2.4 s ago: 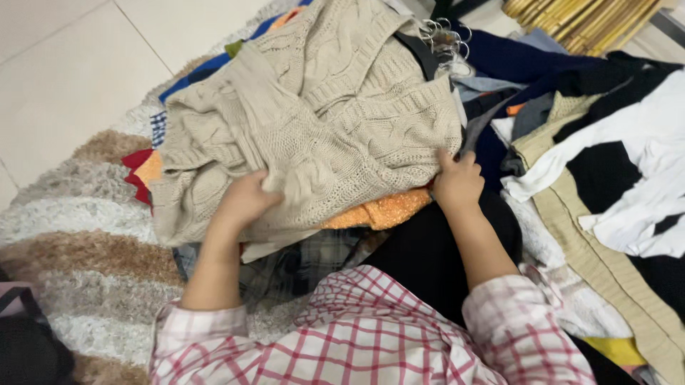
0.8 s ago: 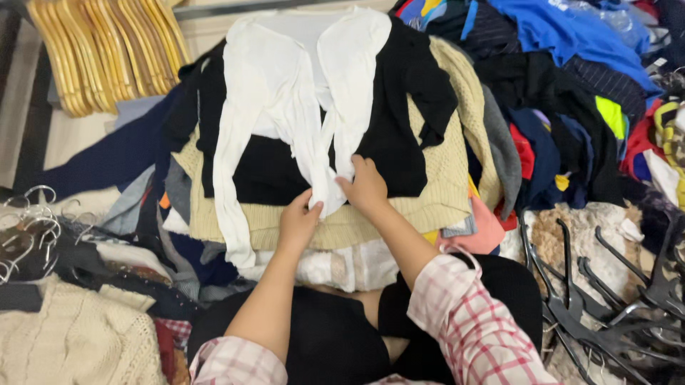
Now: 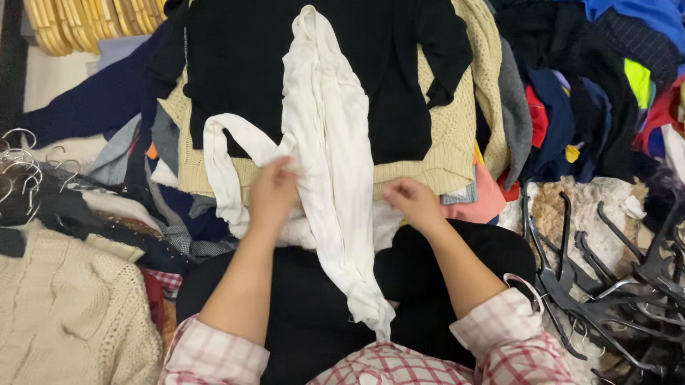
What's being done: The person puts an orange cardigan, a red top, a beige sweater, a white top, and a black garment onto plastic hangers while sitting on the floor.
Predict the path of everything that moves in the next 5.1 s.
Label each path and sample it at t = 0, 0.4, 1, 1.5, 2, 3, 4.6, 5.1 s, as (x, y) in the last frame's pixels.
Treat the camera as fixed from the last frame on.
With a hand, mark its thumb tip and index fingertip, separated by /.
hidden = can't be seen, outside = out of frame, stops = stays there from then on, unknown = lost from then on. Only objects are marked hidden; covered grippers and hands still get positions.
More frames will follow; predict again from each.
white long-sleeved top: (330, 171) (338, 183) (339, 183) (352, 177) (365, 202) (352, 226) (324, 218) (347, 241)
black plastic hanger: hidden hidden hidden hidden hidden hidden outside (487, 199)
left hand: (302, 180)/(295, 173) (286, 165)/(287, 167) (275, 174)/(267, 168) (229, 171)/(224, 172) (320, 201)/(325, 197) (280, 207)/(288, 189) (245, 202)/(251, 182) (266, 221)/(274, 185)
right hand: (386, 202)/(383, 201) (406, 188)/(410, 181) (436, 161)/(439, 155) (477, 158)/(485, 159) (449, 184)/(452, 176) (504, 187)/(508, 189) (684, 271)/outside (510, 198)/(477, 196)

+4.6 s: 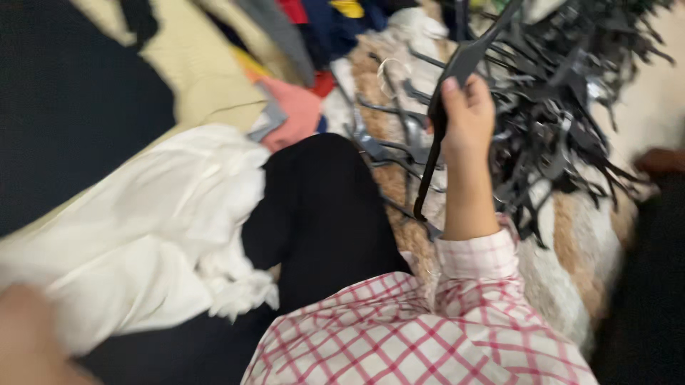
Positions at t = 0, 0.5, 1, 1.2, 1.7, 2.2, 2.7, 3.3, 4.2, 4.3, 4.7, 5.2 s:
white long-sleeved top: (150, 235) (144, 263) (39, 347) outside (100, 315) (146, 261) (138, 252) (130, 262) (103, 256) (93, 255) (130, 262) (115, 266)
black plastic hanger: (458, 75) (205, 144) (111, 220) (103, 207) (89, 217) outside (41, 226) (50, 220) (122, 117) (115, 118) (108, 176) (58, 204)
left hand: (6, 300)/outside (18, 318)/outside (87, 270)/(58, 248) (21, 324)/outside (50, 287)/(52, 278) (3, 297)/outside (25, 284)/(3, 293) (36, 277)/(18, 274) outside outside (24, 268)/(31, 254) outside
right hand: (446, 90)/(453, 92) (222, 129)/(196, 146) (126, 211)/(93, 221) (127, 192)/(95, 210) (120, 235)/(119, 233) (219, 156)/(221, 137) (247, 140)/(200, 116) (182, 161)/(173, 154) (210, 121)/(210, 117) (212, 120)/(209, 118) (172, 164)/(176, 155) (192, 152)/(187, 140)

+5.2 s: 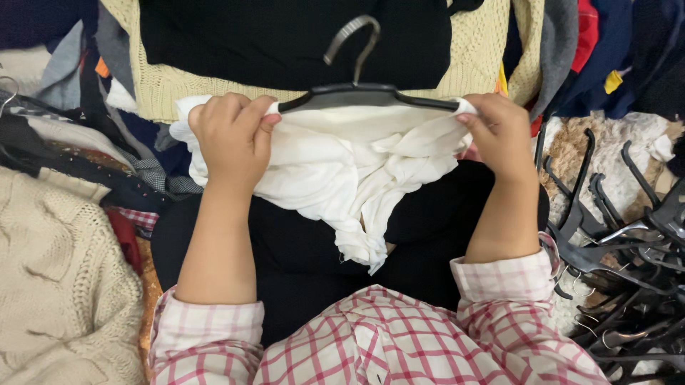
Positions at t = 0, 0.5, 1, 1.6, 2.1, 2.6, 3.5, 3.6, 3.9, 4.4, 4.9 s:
white long-sleeved top: (348, 166) (346, 147) (344, 163) (343, 173) (345, 172) (340, 166) (355, 157) (342, 138) (387, 120) (413, 119) (408, 108)
black plastic hanger: (354, 96) (409, 53) (424, 79) (391, 93) (422, 104) (410, 91) (392, 84) (419, 22) (559, 71) (600, 77) (586, 53)
left hand: (280, 123)/(273, 110) (256, 110)/(206, 82) (189, 102)/(191, 88) (249, 118)/(263, 115) (248, 142)/(258, 147) (226, 109)/(232, 96) (262, 115)/(254, 100) (263, 112)/(219, 77) (314, 143)/(287, 113) (378, 228)/(381, 213) (300, 142)/(287, 141)
right hand: (454, 120)/(457, 109) (481, 114)/(481, 106) (503, 128)/(503, 110) (484, 128)/(483, 113) (504, 136)/(501, 123) (491, 131)/(491, 113) (480, 119)/(486, 110) (508, 109)/(511, 105) (549, 101)/(548, 109) (568, 99)/(567, 106) (560, 99)/(558, 107)

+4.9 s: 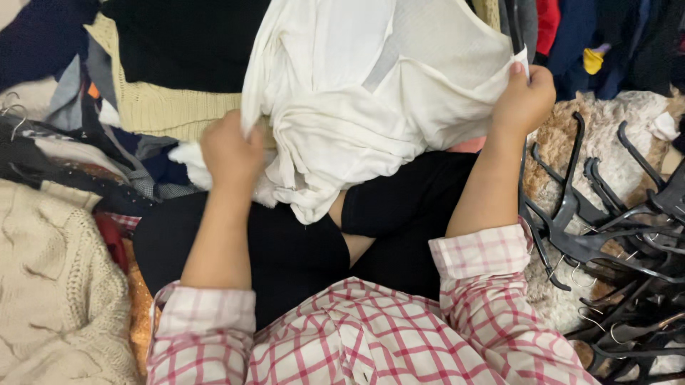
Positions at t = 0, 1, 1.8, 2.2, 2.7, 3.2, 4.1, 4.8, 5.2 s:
white long-sleeved top: (364, 96) (397, 67) (393, 82) (400, 93) (186, 165) outside (25, 312) stops
black plastic hanger: (514, 21) outside outside (517, 7) outside outside stops
black long-sleeved garment: (182, 41) (182, 41) (182, 41) (182, 41) (182, 41) (182, 41) outside outside (285, 132)
left hand: (262, 136)/(249, 136) (331, 184)/(328, 158) (325, 156)/(313, 131) (342, 131)/(317, 116) (76, 351)/(49, 287) outside (167, 69)/(131, 75) (241, 165)/(243, 163) (272, 193)/(273, 187)
right hand: (519, 74)/(519, 83) (571, 39)/(563, 45) (528, 85)/(527, 90) (524, 87)/(520, 92) (377, 118)/(377, 121) (84, 206)/(79, 188) (400, 56)/(413, 49) (401, 132)/(386, 130) (380, 200)/(380, 194)

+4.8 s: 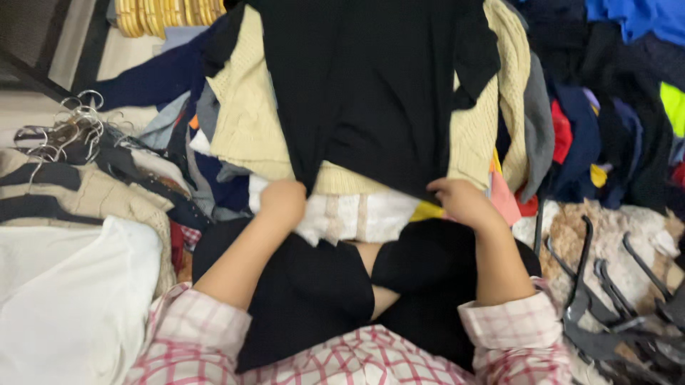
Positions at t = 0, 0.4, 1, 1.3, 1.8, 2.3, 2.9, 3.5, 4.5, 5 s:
black long-sleeved garment: (364, 91) (359, 186) (361, 183) (366, 223) (374, 226) (417, 156) (384, 196) (388, 199) (382, 206) (379, 210)
black plastic hanger: hidden hidden hidden hidden hidden hidden hidden hidden (526, 289) (625, 254)
left hand: (298, 206)/(299, 205) (339, 231)/(336, 227) (250, 144)/(254, 148) (279, 215)/(261, 207) (297, 158)/(295, 162) (212, 122)/(204, 113) (307, 165)/(300, 149) (319, 170)/(330, 156) unknown
right hand: (442, 205)/(428, 201) (421, 256)/(420, 251) (472, 167)/(479, 165) (480, 221)/(493, 217) (475, 171)/(475, 157) (634, 159)/(657, 172) (461, 191)/(479, 163) (460, 185)/(463, 173) (524, 321)/(535, 323) (587, 302)/(606, 298)

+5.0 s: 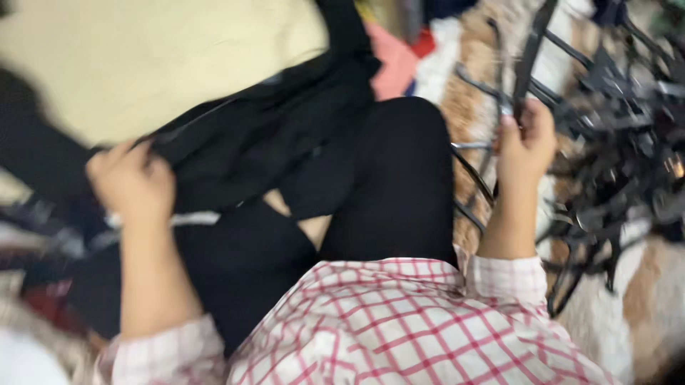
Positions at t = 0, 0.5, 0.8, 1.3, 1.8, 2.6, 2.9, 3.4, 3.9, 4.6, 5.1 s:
black long-sleeved garment: (252, 139) (236, 148) (209, 163) (217, 161) (221, 159) (227, 158) (212, 161) (220, 156) (193, 162) (162, 175) (180, 174)
black plastic hanger: (535, 48) outside (300, 60) (310, 58) (308, 60) (301, 60) (303, 58) (308, 58) (280, 77) (286, 89) (273, 88)
left hand: (152, 169)/(155, 144) (129, 177)/(130, 140) (144, 180)/(132, 137) (154, 157)/(147, 142) (155, 150)/(153, 141) (164, 149)/(158, 141) (135, 150)/(131, 150) (166, 158)/(162, 163) (155, 162)/(152, 129) (152, 163)/(127, 120) (151, 150)/(152, 135)
right hand: (509, 125)/(526, 110) (333, 91)/(350, 50) (232, 94)/(250, 86) (253, 92)/(266, 90) (263, 88)/(272, 89) (254, 90)/(266, 90) (254, 90)/(267, 88) (257, 86)/(268, 87) (217, 112)/(234, 102) (235, 112)/(238, 112) (223, 119)/(229, 115)

